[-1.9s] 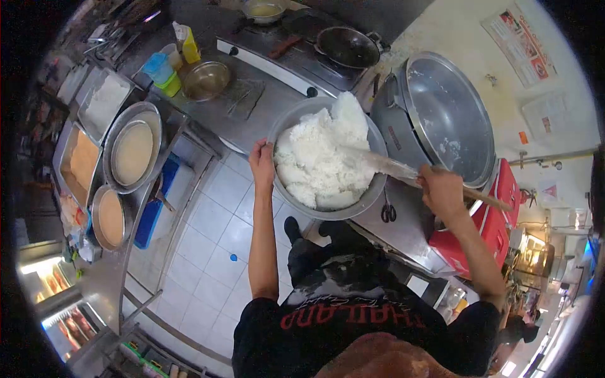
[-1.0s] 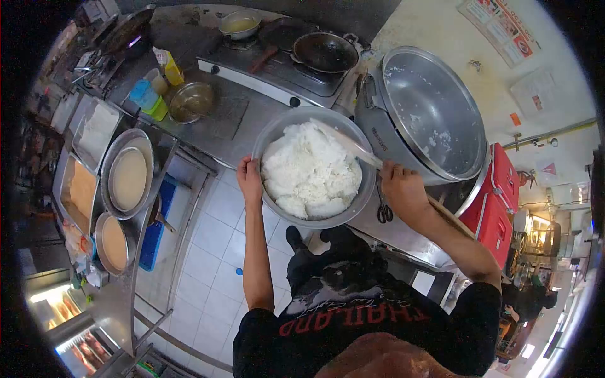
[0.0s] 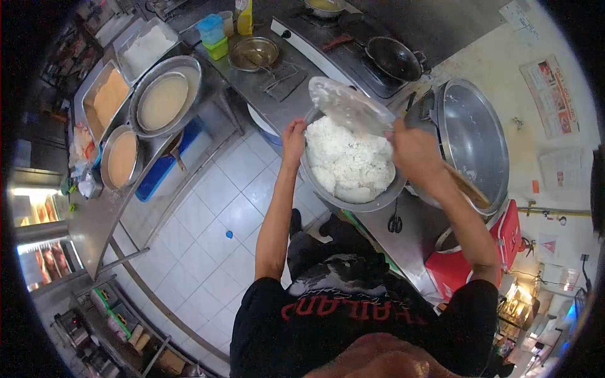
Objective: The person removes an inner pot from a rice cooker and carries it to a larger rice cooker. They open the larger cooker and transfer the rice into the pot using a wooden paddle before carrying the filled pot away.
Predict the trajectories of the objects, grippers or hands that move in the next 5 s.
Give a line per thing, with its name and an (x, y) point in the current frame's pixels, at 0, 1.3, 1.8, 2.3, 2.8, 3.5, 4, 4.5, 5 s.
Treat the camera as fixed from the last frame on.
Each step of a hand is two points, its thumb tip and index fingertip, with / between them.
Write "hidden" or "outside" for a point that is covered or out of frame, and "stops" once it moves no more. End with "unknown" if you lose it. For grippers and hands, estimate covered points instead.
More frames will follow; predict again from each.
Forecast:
wooden rice paddle: (388, 128) (400, 164) (400, 170) (464, 212) (515, 159) (504, 167) (503, 170) (497, 179) (485, 180)
gray round rice pot: (353, 159) (354, 153) (356, 152) (349, 151) (334, 156) (321, 162) (321, 162) (321, 162) (313, 163)
left hand: (304, 123)/(307, 120) (304, 122)/(307, 120) (304, 122)/(309, 121) (295, 123)/(299, 122) (281, 127)/(283, 124) (271, 129)/(274, 129) (273, 128)/(275, 130) (280, 129)/(282, 130) (272, 130)/(272, 129)
right hand: (392, 137)/(400, 133) (406, 170)/(407, 167) (403, 175)/(402, 174) (466, 219)/(469, 211) (504, 157)/(505, 156) (505, 170)/(506, 167) (506, 171)/(506, 167) (499, 179)/(497, 173) (491, 183)/(486, 178)

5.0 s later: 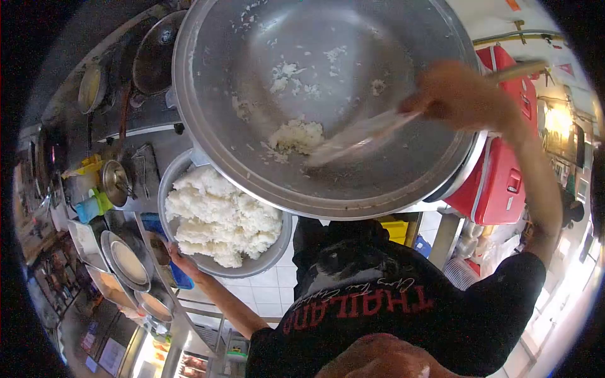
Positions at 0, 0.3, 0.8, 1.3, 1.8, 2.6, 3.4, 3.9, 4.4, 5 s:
wooden rice paddle: (411, 113) (403, 117) (446, 64) (407, 37) (317, 27) (284, 64) (358, 58) (393, 56) (417, 54) (359, 102)
right hand: (428, 113)/(410, 108) (419, 119)/(397, 116) (455, 76)/(443, 62) (409, 45)/(387, 23) (331, 32)/(307, 17) (284, 47)/(275, 44) (365, 57)/(367, 44) (394, 66)/(402, 49) (417, 65)/(419, 50) (357, 117)/(379, 110)

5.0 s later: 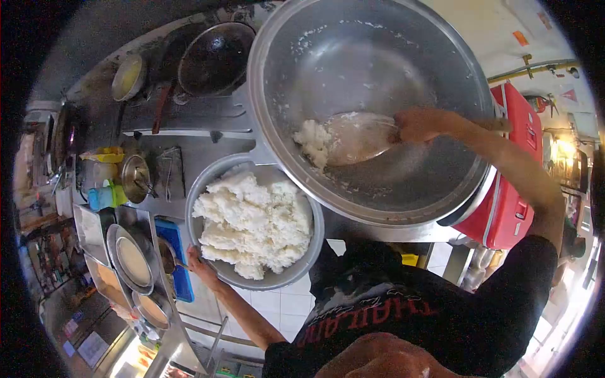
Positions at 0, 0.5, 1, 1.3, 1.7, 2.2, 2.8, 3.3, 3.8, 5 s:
wooden rice paddle: (397, 130) (354, 77) (359, 89) (380, 91) (424, 97) (444, 101) (432, 157) (365, 112) (373, 117) (353, 248)
right hand: (396, 143)/(412, 139) (352, 86)/(356, 68) (356, 106)/(351, 87) (379, 105)/(371, 83) (427, 103)/(422, 65) (460, 115)/(454, 79) (436, 167)/(418, 143) (364, 122)/(349, 95) (368, 134)/(343, 106) (327, 264)/(296, 256)

